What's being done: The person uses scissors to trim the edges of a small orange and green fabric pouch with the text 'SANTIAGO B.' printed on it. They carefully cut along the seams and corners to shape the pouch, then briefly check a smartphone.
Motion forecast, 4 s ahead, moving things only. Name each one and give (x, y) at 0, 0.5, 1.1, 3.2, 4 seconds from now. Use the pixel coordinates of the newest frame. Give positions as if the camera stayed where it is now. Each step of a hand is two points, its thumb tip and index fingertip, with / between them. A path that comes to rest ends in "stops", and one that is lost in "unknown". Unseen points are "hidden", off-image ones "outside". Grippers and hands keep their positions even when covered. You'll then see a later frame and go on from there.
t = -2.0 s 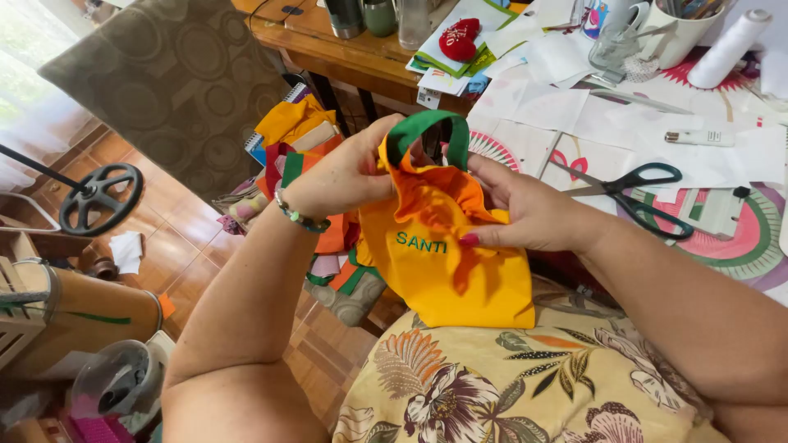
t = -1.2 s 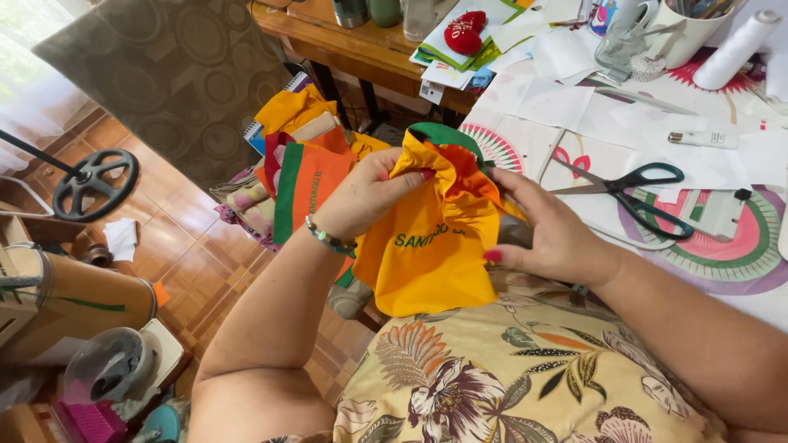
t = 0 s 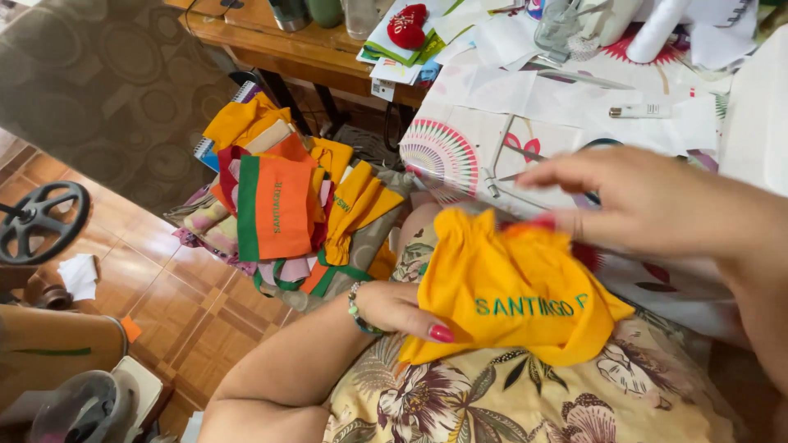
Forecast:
yellow drawstring bag with green strap: (511, 293) (482, 216) (564, 75) outside hidden
left hand: (446, 335)/(495, 331) (458, 173)/(478, 179) (448, 234)/(467, 235) (477, 119)/(493, 84) (480, 122)/(494, 111)
right hand: (544, 220)/(523, 185) (494, 215)/(473, 206) (578, 65)/(552, 54) outside unknown

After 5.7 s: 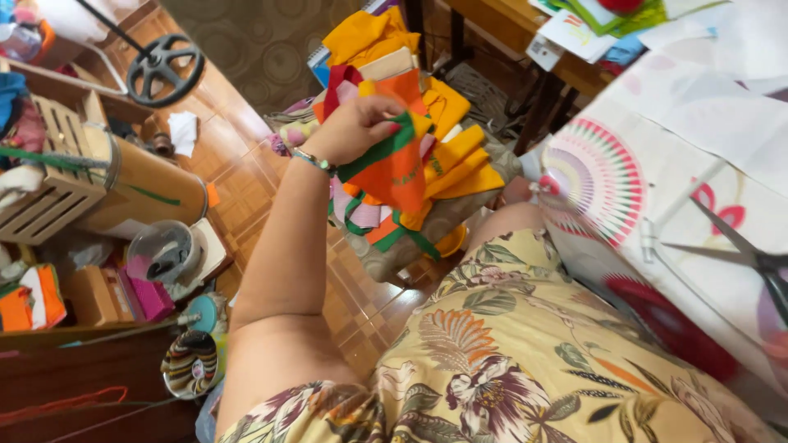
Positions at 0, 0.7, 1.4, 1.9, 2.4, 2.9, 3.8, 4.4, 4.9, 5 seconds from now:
orange and green embroidered fabric pouch: (390, 166) (726, 309) (734, 184) (711, 144) (700, 139) outside outside outside stops
black-handled scissors: (757, 258) (763, 264) (768, 270) (755, 268) outside outside outside outside outside outside
left hand: (390, 128)/(405, 116) (684, 282)/(666, 268) (781, 142)/(729, 163) (695, 113)/(689, 122) (681, 109)/(696, 111) outside outside outside outside outside
right hand: (744, 351)/(720, 318) outside outside outside outside outside outside outside outside outside

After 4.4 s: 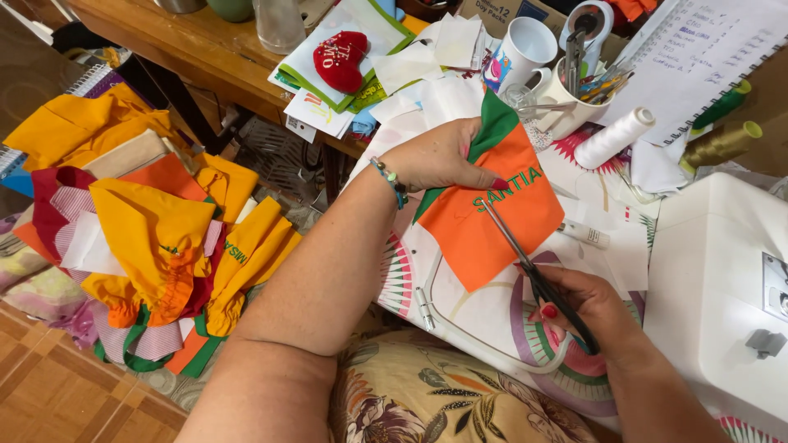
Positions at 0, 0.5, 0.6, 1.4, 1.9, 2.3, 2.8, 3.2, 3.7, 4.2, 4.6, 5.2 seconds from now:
orange and green embroidered fabric pouch: (492, 197) (496, 198) (497, 197) (486, 196) (485, 199) (482, 191) (480, 194) (484, 193) (486, 192) (479, 180) (483, 187) (478, 191)
black-handled scissors: (528, 267) (523, 262) (524, 261) (546, 258) (540, 260) (546, 256) (542, 255) (539, 256) (540, 262) (552, 256) (547, 257) (543, 261)
left hand: (511, 194)/(522, 155) (511, 178)/(517, 157) (512, 177)/(519, 156) (501, 169)/(506, 172) (504, 181)/(511, 174) (495, 167)/(506, 166) (497, 171)/(508, 167) (510, 183)/(518, 165) (511, 192)/(522, 159) (485, 173)/(506, 150) (508, 183)/(512, 152) (508, 189)/(511, 160)
right hand: (541, 309)/(531, 272) (528, 305)/(529, 268) (528, 307)/(529, 267) (557, 312)/(550, 261) (545, 306)/(545, 264) (558, 312)/(551, 256) (561, 300)/(547, 258) (538, 299)/(544, 259) (543, 308)/(546, 264) (557, 291)/(554, 259) (553, 297)/(551, 263) (546, 298)/(545, 262)

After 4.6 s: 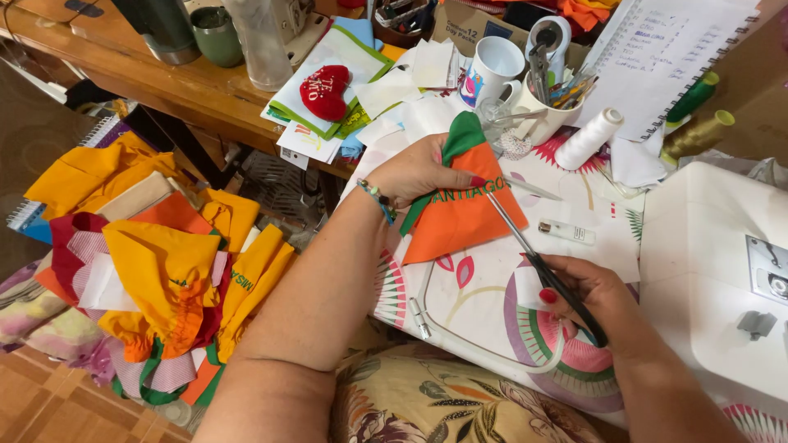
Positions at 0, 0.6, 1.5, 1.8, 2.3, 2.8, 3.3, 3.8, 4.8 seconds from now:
orange and green embroidered fabric pouch: (462, 197) (458, 201) (463, 197) (465, 190) (475, 194) (475, 201) (468, 197) (472, 195) (480, 190)
black-handled scissors: (534, 258) (531, 262) (548, 252) (540, 255) (535, 257) (535, 256) (533, 255) (533, 254) (548, 249)
left hand: (483, 191)/(486, 162) (484, 197)/(485, 169) (471, 185)/(479, 155) (462, 178)/(477, 147) (467, 182)/(487, 146) (485, 185)/(494, 152) (495, 186)/(489, 156) (492, 183)/(487, 151) (492, 180)/(487, 147)
right hand: (544, 297)/(540, 263) (537, 298)/(533, 263) (557, 289)/(549, 259) (549, 286)/(541, 261) (543, 290)/(536, 260) (541, 295)/(538, 262) (540, 289)/(535, 260) (540, 290)/(536, 260) (554, 279)/(545, 254)

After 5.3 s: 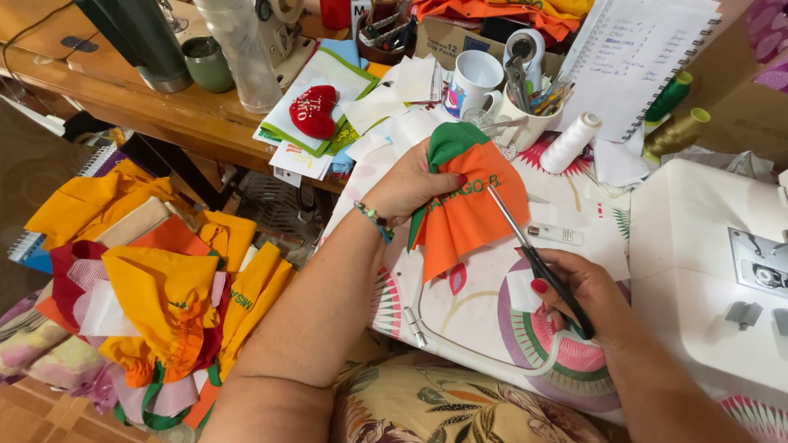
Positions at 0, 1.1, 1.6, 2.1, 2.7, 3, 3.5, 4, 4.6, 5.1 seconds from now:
orange and green embroidered fabric pouch: (468, 196) (463, 196) (444, 186) (444, 187) (514, 166) (484, 192) (484, 203) (486, 195) (487, 180) (486, 187)
black-handled scissors: (529, 251) (550, 243) (515, 269) (494, 292) stops
white lighter: (555, 234) (555, 234) (555, 234) hidden hidden hidden (543, 237) (546, 208) (509, 239) (509, 240)
left hand: (474, 181)/(471, 146) (472, 169)/(469, 173) (452, 143)/(423, 162) (438, 129)/(420, 157) (507, 187)/(506, 192) (503, 174)/(505, 181) (495, 167)/(497, 169) (496, 155)/(501, 156) (475, 153)/(473, 161) (477, 155)/(472, 165)
right hand: (535, 286)/(530, 259) (545, 272)/(539, 244) (526, 305)/(518, 265) (519, 253)/(509, 239) (492, 199)/(485, 186) (505, 194)/(502, 192) (543, 240)/(539, 216) (548, 214)/(536, 197) (522, 203)/(498, 230) (511, 223)/(495, 232)

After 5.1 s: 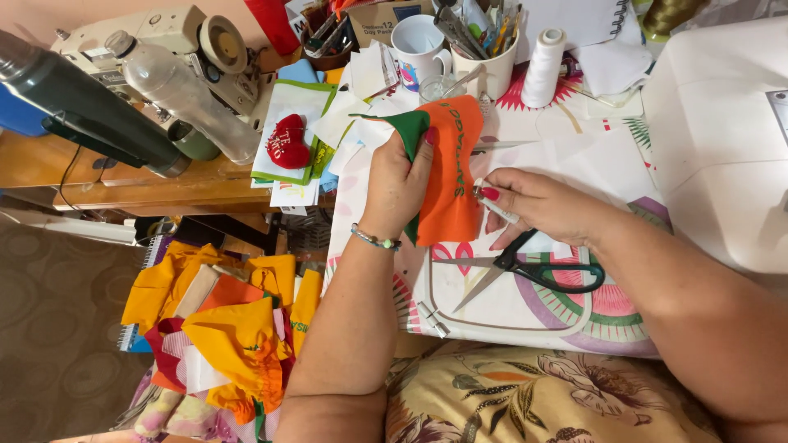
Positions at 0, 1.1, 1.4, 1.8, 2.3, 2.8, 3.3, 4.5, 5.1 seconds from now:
orange and green embroidered fabric pouch: (446, 166) (445, 172) (446, 172) (449, 173) (454, 176) (458, 182) (461, 190) (466, 190) (468, 192)
white lighter: (497, 207) (490, 207) (488, 204) (492, 202) (507, 177) (514, 181) (498, 195) (509, 182) (515, 176)
left hand: (423, 139)/(424, 150) (425, 141)/(429, 140) (426, 140)/(430, 139) (427, 140)/(434, 140) (425, 140)/(433, 140) (434, 141)/(443, 143) (443, 147)/(450, 154) (444, 148)/(451, 156) (450, 152)/(459, 156)
right hand: (487, 191)/(478, 204) (481, 186)/(486, 211) (480, 188)/(487, 213) (484, 180)/(484, 206) (510, 145)/(500, 182) (501, 143)/(504, 186) (488, 171)/(500, 206) (503, 156)/(510, 196) (511, 145)/(517, 188)

